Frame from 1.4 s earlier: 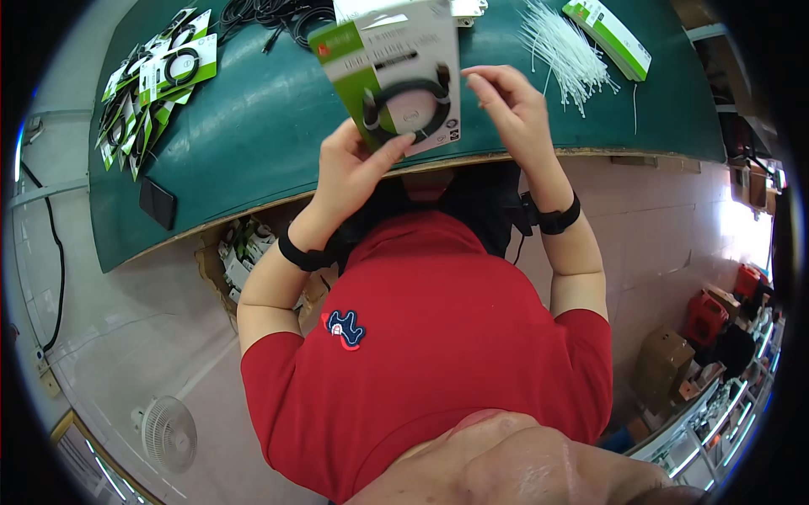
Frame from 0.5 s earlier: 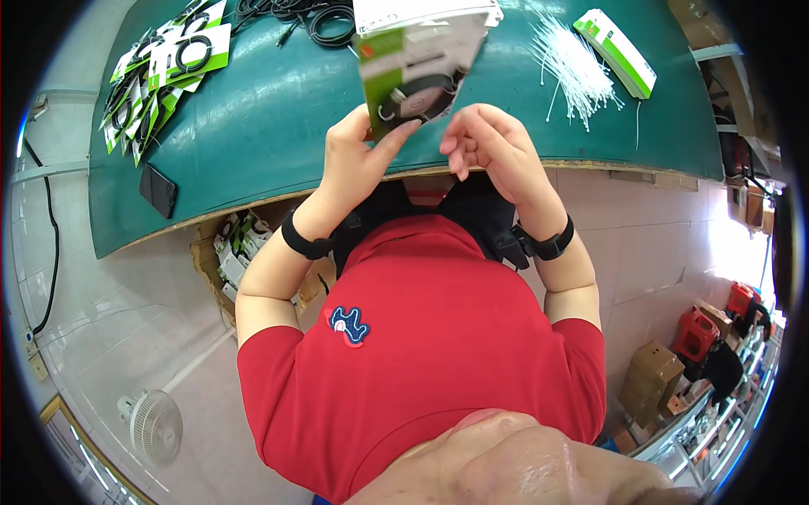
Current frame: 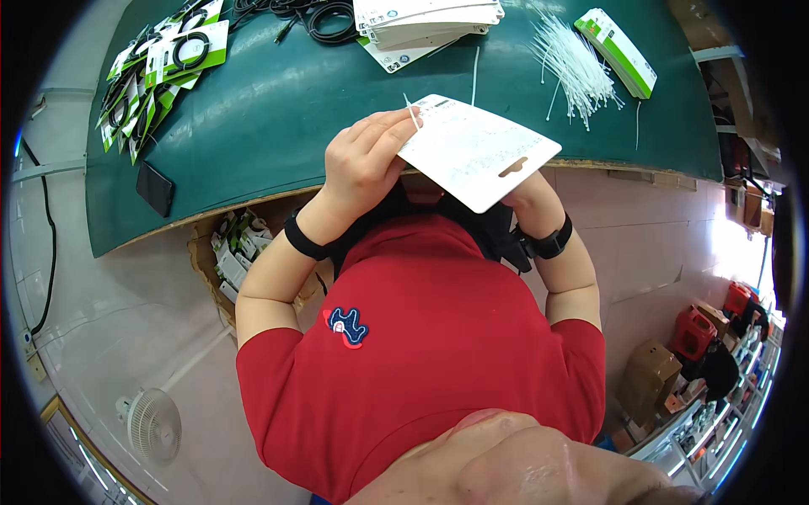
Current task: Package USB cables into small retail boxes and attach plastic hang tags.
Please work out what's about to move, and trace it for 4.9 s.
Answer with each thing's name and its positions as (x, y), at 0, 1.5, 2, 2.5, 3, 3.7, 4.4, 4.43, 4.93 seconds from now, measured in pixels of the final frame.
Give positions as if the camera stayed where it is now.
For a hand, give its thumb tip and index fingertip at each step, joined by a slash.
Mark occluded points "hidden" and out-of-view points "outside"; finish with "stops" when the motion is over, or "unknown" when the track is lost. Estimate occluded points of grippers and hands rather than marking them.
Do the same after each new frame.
green and white retail card with attached cable: (470, 149) (400, 89) (405, 88) (403, 90) (403, 91) (402, 96) (404, 91) stops
left hand: (405, 142)/(417, 121) (411, 116)/(415, 115) (415, 117)/(417, 114) (414, 116)/(417, 115) (411, 117)/(416, 116) (409, 120)/(415, 120) (410, 121)/(413, 119) (410, 121)/(414, 119) (400, 115)/(410, 110)
right hand: (456, 141)/(443, 129) (444, 125)/(449, 121) (445, 129)/(450, 123) (446, 129)/(448, 123) (439, 134)/(442, 128) (442, 132)/(448, 128) (436, 140)/(441, 135) (435, 140)/(440, 135) (459, 133)/(453, 106)

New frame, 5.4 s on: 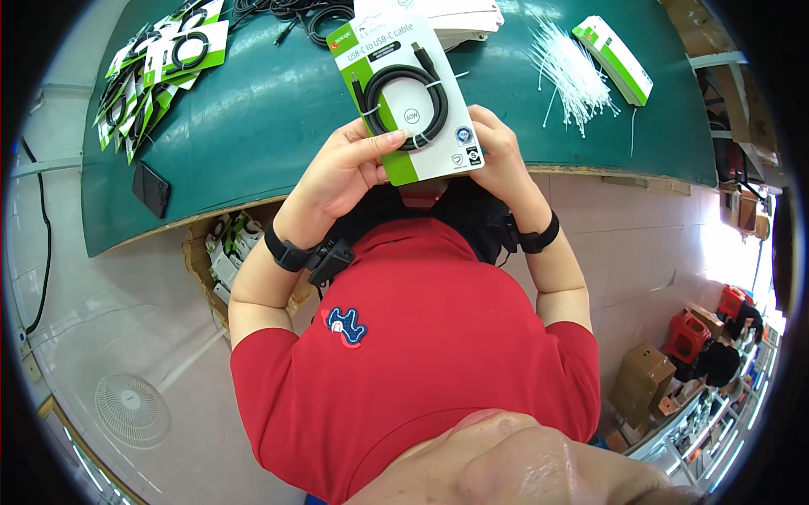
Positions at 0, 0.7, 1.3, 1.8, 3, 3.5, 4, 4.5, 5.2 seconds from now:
green and white retail card with attached cable: (404, 98) (405, 115) (134, 58) (156, 35) stops
coiled black USB cable: hidden hidden hidden hidden (359, 60) (431, 109) (452, 78) (458, 96) (449, 120)
left hand: (395, 134)/(411, 121) (398, 154)/(412, 141) (132, 68)/(141, 63) (257, 19)/outside (330, 94)/(345, 81) (417, 107)/(444, 107) (430, 77)/(427, 49) (425, 77)/(430, 51) (435, 105)/(453, 81)
right hand: (451, 145)/(448, 130) (439, 160)/(446, 149) (454, 134)/(454, 130) (457, 134)/(458, 132) (443, 148)/(434, 142) (477, 106)/(440, 104) (531, 85)/(471, 69) (515, 76)/(470, 65) (478, 88)/(467, 126)

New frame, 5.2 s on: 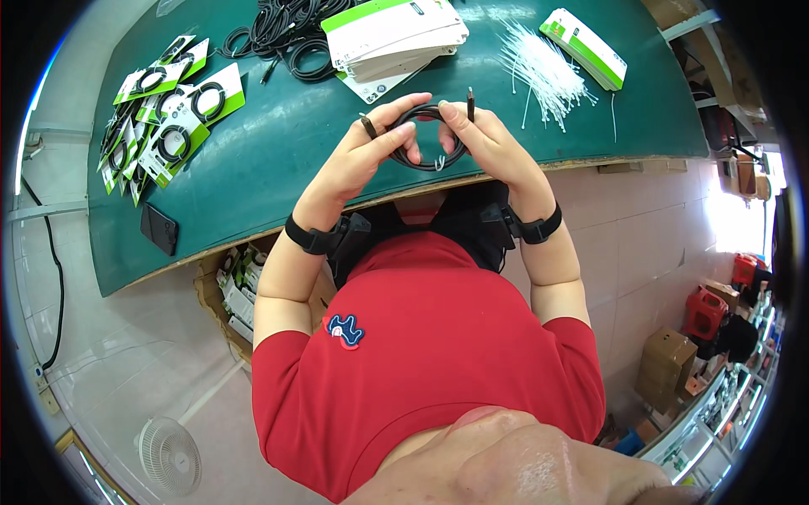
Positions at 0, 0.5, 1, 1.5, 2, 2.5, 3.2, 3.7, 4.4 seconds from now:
coiled black USB cable: (427, 136) (424, 120) (422, 122) (419, 123) (417, 121) (405, 116) (403, 132) (399, 133) (391, 151)
left hand: (412, 124)/(427, 98) (399, 105)/(411, 87) (398, 100)/(412, 81) (400, 102)/(418, 87) (385, 99)/(408, 84) (367, 89)/(389, 68) (367, 100)/(394, 96) (363, 97)/(388, 96) (403, 112)/(414, 122)
right hand: (449, 102)/(446, 139) (459, 76)/(426, 81) (444, 86)/(418, 87) (437, 85)/(414, 87) (453, 76)/(419, 90) (441, 79)/(408, 75) (432, 81)/(422, 129) (431, 101)/(413, 118) (429, 179)/(419, 172)

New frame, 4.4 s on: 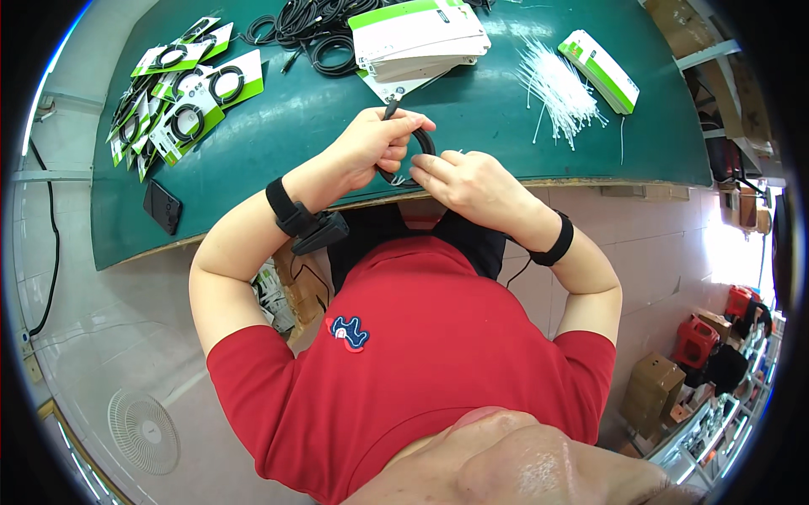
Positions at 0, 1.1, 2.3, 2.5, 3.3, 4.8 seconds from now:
coiled black USB cable: (404, 153) (542, 102) (413, 174) (414, 175) (417, 172) (426, 112)
green and white backing card: (415, 21) (418, 21) (405, 179) (412, 178) (439, 177) (426, 135)
white zip tie: (538, 124) (538, 124) (538, 124) (538, 124) (539, 126) (443, 130)
left hand: (420, 115)/(429, 126) (389, 54)/(403, 36) (405, 209)/(407, 203) (409, 207)/(411, 201) (407, 204)/(414, 197) (414, 125)/(410, 116)
right hand: (439, 184)/(431, 176) (530, 136)/(534, 119) (431, 201)/(424, 185) (436, 199)/(429, 187) (544, 125)/(539, 120) (457, 137)/(454, 126)

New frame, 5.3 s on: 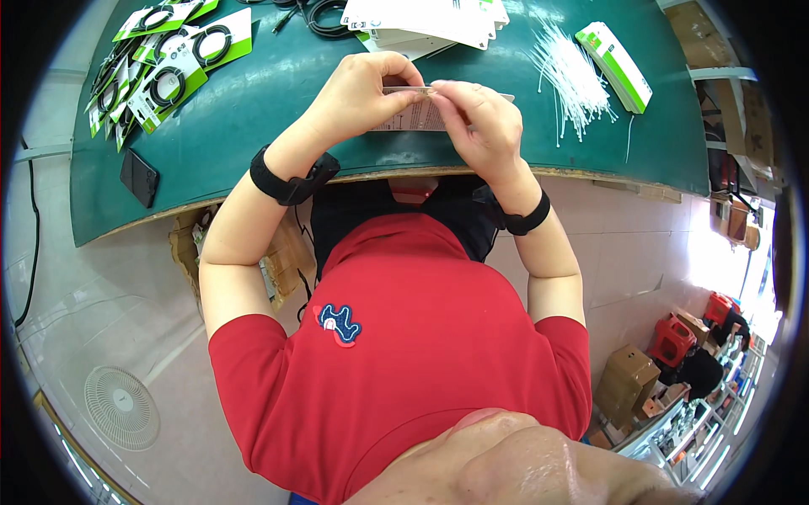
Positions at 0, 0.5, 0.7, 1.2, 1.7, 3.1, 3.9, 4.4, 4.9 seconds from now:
coiled black USB cable: hidden hidden hidden (427, 83) (430, 85) (429, 152) (421, 178) stops
green and white backing card: (430, 109) (426, 108) (425, 110) (427, 108) (428, 110) (445, 180) (434, 201) stops
white zip tie: (427, 91) hidden hidden hidden hidden (440, 148) (460, 149) (462, 164) (444, 183)
left hand: (418, 95)/(415, 83) (417, 97)/(416, 82) (419, 95)/(414, 82) (421, 94)/(414, 84) (417, 96)/(412, 82) (419, 178)/(422, 172) (407, 210)/(414, 202) stops
right hand: (436, 99)/(436, 88) (432, 101)/(430, 95) (434, 104)/(428, 94) (447, 104)/(432, 90) (446, 108)/(432, 96) (465, 149)/(449, 145) (448, 172)/(448, 174) (458, 172)/(458, 164) (450, 188)/(452, 182)

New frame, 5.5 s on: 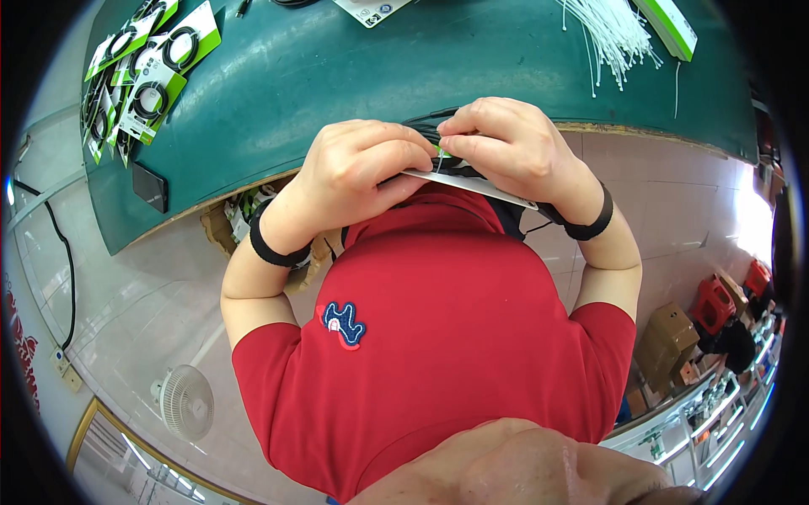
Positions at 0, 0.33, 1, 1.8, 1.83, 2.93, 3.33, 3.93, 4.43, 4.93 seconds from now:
green and white backing card: (445, 178) (447, 163) (449, 151) (438, 137) (437, 137) (441, 99) (432, 103) (431, 108) (431, 108) (437, 119)
white zip tie: (440, 162) (442, 146) (442, 149) hidden hidden (429, 97) (427, 79) (427, 84) (428, 82) (431, 101)
left hand: (416, 172)/(419, 163) (420, 158)/(424, 147) (421, 149)/(427, 138) (426, 111)/(421, 98) (426, 110)/(420, 95) (411, 84)/(404, 67) (415, 86)/(424, 60) (405, 89)/(418, 70) (406, 89)/(419, 72) (409, 98)/(423, 82)
right hand: (460, 151)/(457, 141) (462, 130)/(458, 127) (466, 135)/(452, 134) (455, 127)/(458, 108) (454, 124)/(455, 106) (444, 112)/(432, 103) (432, 85)/(435, 75) (434, 91)/(442, 81) (430, 91)/(440, 82) (436, 113)/(449, 111)

